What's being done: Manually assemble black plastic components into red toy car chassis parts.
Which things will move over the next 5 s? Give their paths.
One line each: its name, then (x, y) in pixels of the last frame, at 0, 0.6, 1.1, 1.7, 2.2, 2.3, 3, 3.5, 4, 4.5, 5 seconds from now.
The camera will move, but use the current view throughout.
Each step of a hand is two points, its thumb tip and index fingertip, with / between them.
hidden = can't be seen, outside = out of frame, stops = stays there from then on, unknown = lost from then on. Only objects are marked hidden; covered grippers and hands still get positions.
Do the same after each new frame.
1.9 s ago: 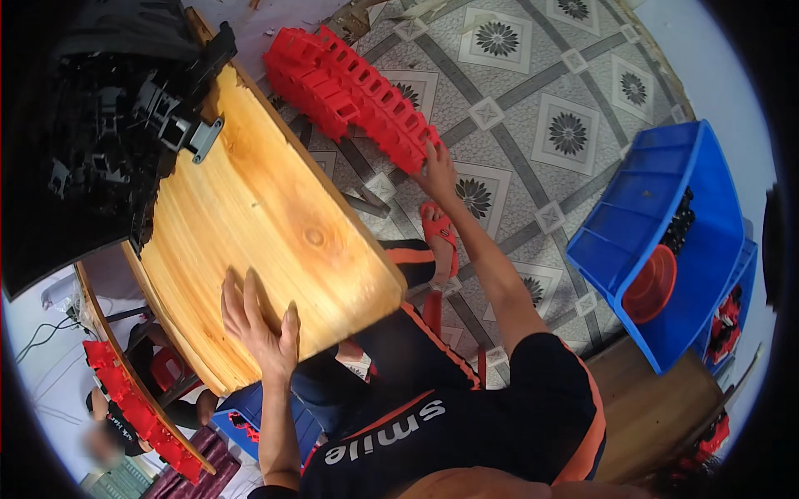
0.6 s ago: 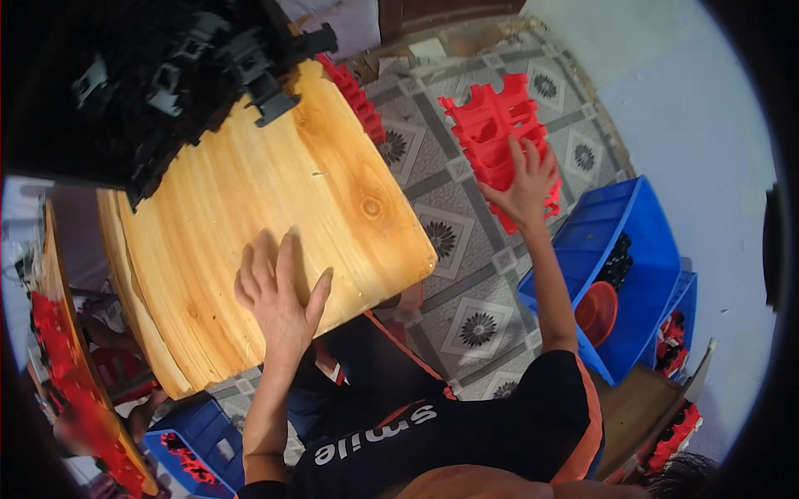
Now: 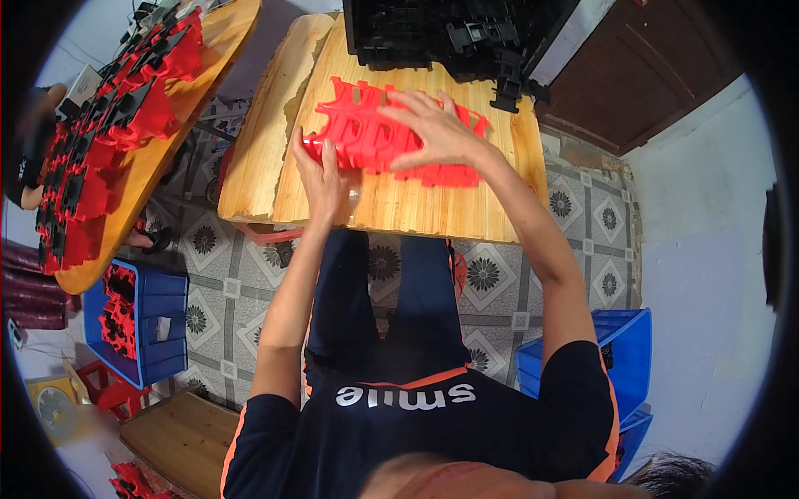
red toy car body shell: (337, 125) (330, 117) (358, 15) (444, 127) (416, 157) (414, 175) (354, 253) (352, 241) (355, 239) (380, 255) (320, 231)
red toy car body shell: (370, 130) (363, 119) (352, 46) (410, 122) (381, 108) stops
red toy car body shell: (399, 135) (390, 121) (347, 76) (382, 120) (351, 110) stops
red toy car body shell: (429, 140) (418, 124) (344, 105) (355, 119) (322, 114) stops
red toy car body shell: (462, 146) (448, 127) (343, 134) (325, 117) (292, 119) stops
black plastic chassis plate: (507, 85) (507, 85) (507, 85) (507, 85) (507, 85) (507, 85) (465, 161) (447, 184) (375, 234) (381, 262) (306, 245)
left hand: (330, 147)/(296, 132) (333, 134)/(292, 128) (407, 93)/(424, 55) (430, 169)/(438, 137) (433, 175)/(377, 127) (425, 191)/(376, 149) (322, 263)/(331, 223) (333, 255)/(304, 213) (356, 254)/(314, 207) (362, 250)/(336, 205) (290, 263)/(231, 233)
right hand: (403, 168)/(389, 108) (440, 154)/(466, 131) (361, 156)/(375, 138) (457, 158)/(461, 142) (446, 222)/(446, 198) (465, 167)/(468, 144) (481, 183)/(486, 166) (469, 185)/(466, 170) (390, 263)/(404, 246) (377, 214)/(384, 199) (338, 276)/(327, 216)

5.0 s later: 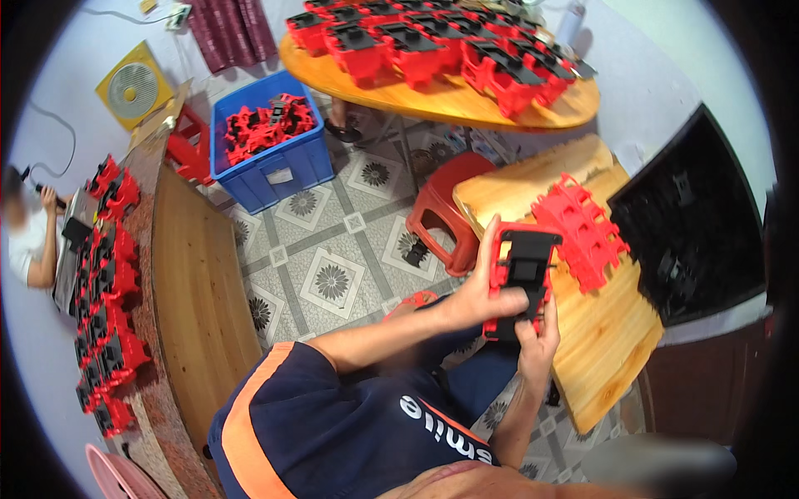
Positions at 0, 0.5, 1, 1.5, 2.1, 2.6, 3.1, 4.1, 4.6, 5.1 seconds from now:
red toy car body shell: (514, 279) (178, 164) (136, 198) (122, 208) hidden hidden hidden hidden hidden hidden
red toy car body shell: (597, 259) (597, 259) (597, 259) (597, 259) (597, 259) (597, 259) (597, 259) (597, 259) (598, 253) (592, 281)
black plastic chassis plate: (523, 281) (171, 160) (125, 192) (114, 203) hidden hidden hidden hidden hidden hidden
black plastic chassis plate: (674, 334) (674, 334) (674, 334) (674, 334) (674, 334) (674, 334) (568, 395) (624, 339) (621, 329) (621, 329)
left hand: (515, 280)/(490, 217) (173, 156)/(164, 176) (123, 196)/(128, 220) (113, 212)/(128, 229) (232, 152)/(207, 155) (592, 382)/(610, 368) (582, 378)/(603, 355) (569, 336)/(595, 320) (571, 246)/(576, 225) (593, 301)/(584, 236)
right hand: (516, 317)/(540, 280) (454, 260)/(457, 233) (456, 270)/(458, 258) (465, 282)/(466, 271) (461, 339)/(467, 325) (530, 427)/(533, 424) (553, 367)/(570, 371) (622, 329)/(627, 321) (589, 268)/(596, 263) (569, 324)/(582, 315)

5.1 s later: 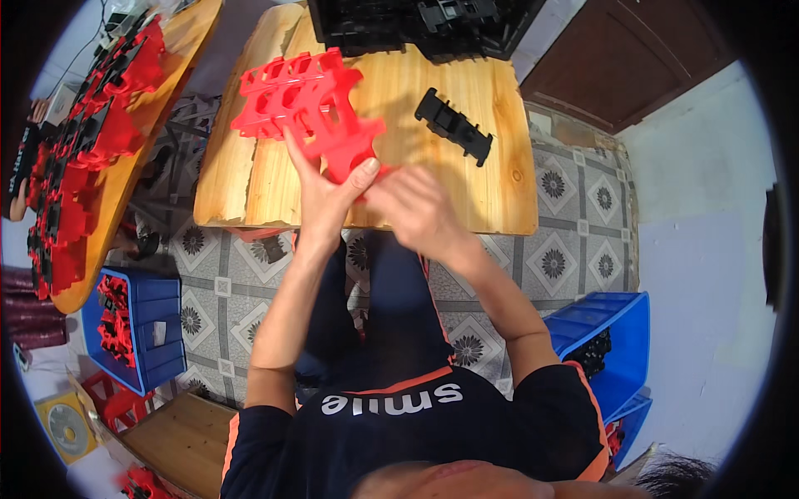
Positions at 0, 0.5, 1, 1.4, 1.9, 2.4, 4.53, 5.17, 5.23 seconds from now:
red toy car body shell: (347, 143) (316, 201) (245, 243) (235, 262) (212, 255) (163, 296) hidden hidden hidden
red toy car body shell: (316, 92) (316, 92) (316, 92) (316, 92) (316, 92) (316, 92) (379, 99) (283, 218) (278, 223)
black plastic chassis plate: (453, 126) (420, 142) (244, 236) (239, 259) (212, 254) (164, 294) hidden hidden hidden
black plastic chassis plate: hidden hidden hidden hidden hidden hidden hidden (412, 60) (393, 92)
left hand: (368, 161)/(298, 118) (287, 218)/(293, 183) (237, 275)/(240, 207) (228, 282)/(202, 230) (193, 262)/(180, 241) (176, 329)/(126, 298) (322, 113)/(302, 80) (231, 239)/(275, 203) (237, 236)/(275, 209)
right hand: (379, 201)/(378, 181) (431, 159)/(432, 143) (263, 261)/(253, 244) (226, 230)/(226, 196) (215, 230)/(215, 198) (189, 318)/(180, 245) (382, 129)/(377, 121) (409, 69)/(428, 51) (401, 107)/(413, 87)

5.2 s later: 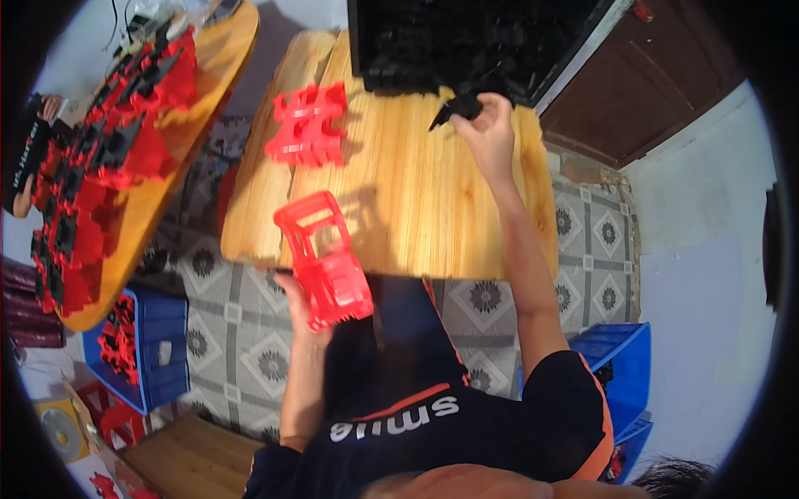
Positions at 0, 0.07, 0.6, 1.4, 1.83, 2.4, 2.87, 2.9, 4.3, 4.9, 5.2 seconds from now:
red toy car body shell: (325, 259) (317, 264) (314, 293) (290, 321) (296, 330) (274, 375) (177, 422) (174, 422) hidden hidden hidden
red toy car body shell: (325, 125) (325, 125) (325, 125) (325, 125) (325, 125) (325, 125) (325, 125) (325, 125) (325, 125) (406, 129) (351, 197)
red toy car body shell: (292, 127) (292, 127) (292, 127) (292, 127) (292, 127) (292, 127) (292, 127) (292, 127) (292, 127) (324, 111) (319, 117)
black plastic chassis plate: (457, 109) (431, 147) (402, 228) (313, 300) (319, 300) (280, 366) (181, 414) (179, 410) hidden hidden hidden
left hand: (270, 277)/(314, 242) (275, 274)/(312, 247) (301, 301)/(284, 258) (323, 311)/(277, 257) (319, 307)/(279, 261) (277, 293)/(273, 264) (252, 358)/(180, 321) (244, 368)/(174, 328) (150, 314)/(137, 308) (346, 148)/(328, 117) (335, 194)/(329, 175)
right hand: (454, 118)/(472, 101) (445, 156)/(456, 137) (424, 175)/(414, 168) (342, 305)/(355, 292) (339, 312)/(354, 301) (321, 282)/(312, 232) (299, 322)/(281, 274) (290, 330)/(268, 283) (363, 207)/(376, 182) (421, 163)/(422, 155) (416, 100)/(406, 97)

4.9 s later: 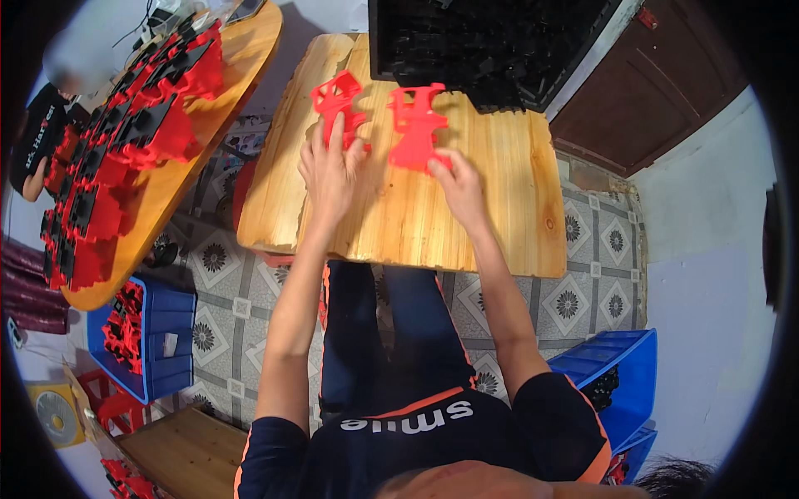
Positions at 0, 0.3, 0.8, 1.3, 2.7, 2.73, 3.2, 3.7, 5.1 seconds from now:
red toy car body shell: (418, 127) (365, 191) (331, 241) (332, 271) (136, 363) (118, 360) (97, 432) hidden hidden
red toy car body shell: (338, 110) (333, 115) (333, 115) (333, 115) (333, 115) (333, 115) (333, 115) (333, 115) (336, 171)
black plastic chassis plate: hidden hidden (394, 138) (357, 249) (145, 328) (124, 331) (92, 428) hidden hidden
left hand: (359, 145)/(343, 115) (349, 188)/(343, 171) (297, 247)/(303, 221) (325, 258)/(328, 228) (160, 367)/(141, 372) (136, 373)/(127, 383) (88, 432)/(105, 446) (97, 417)/(100, 419) (328, 162)/(289, 162)
right hand: (431, 160)/(432, 154) (427, 101)/(417, 97) (431, 135)/(429, 133) (370, 274)/(373, 260) (248, 362)/(222, 300) (254, 355)/(231, 301) (343, 334)/(333, 313) (338, 331)/(331, 311) (405, 154)/(405, 121)

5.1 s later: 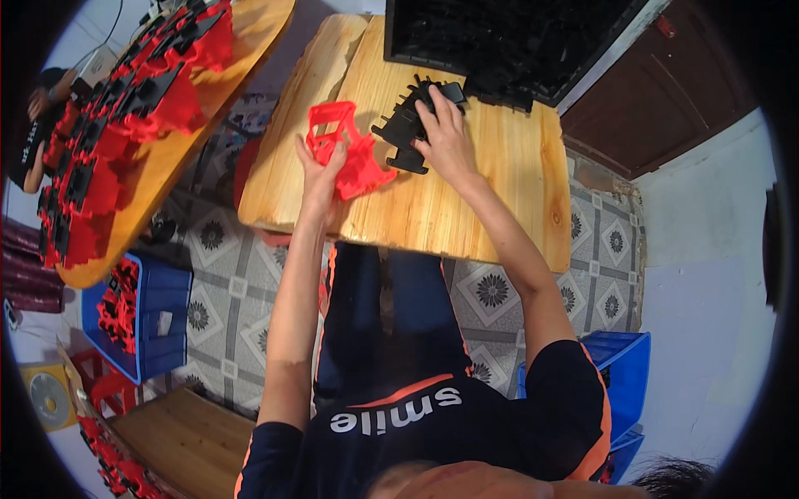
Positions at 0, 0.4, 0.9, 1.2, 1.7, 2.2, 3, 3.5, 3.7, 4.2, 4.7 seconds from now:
red toy car body shell: (346, 152) (330, 171) (332, 235) (348, 241) (337, 262) (359, 276) (229, 283) hidden outside hidden hidden
black plastic chassis plate: (437, 100) (485, 162) (495, 174) (406, 224) (353, 257) (361, 285) (227, 297) hidden outside hidden hidden
black plastic chassis plate: (402, 121) (382, 132) stops
left hand: (339, 142)/(298, 141) (302, 163)/(309, 150) (311, 244)/(292, 209) (335, 261)/(294, 216) (343, 283)/(294, 222) (320, 262)/(307, 217) (280, 338)/(178, 336) unknown
right hand: (416, 139)/(419, 107) (512, 170)/(519, 154) (505, 183)/(504, 170) (429, 257)/(432, 237) (367, 287)/(370, 268) (351, 246)/(347, 212) (273, 292)/(255, 251) (241, 315)/(228, 305) (250, 301)/(238, 294) (325, 306)/(312, 299) (425, 333)/(418, 322)

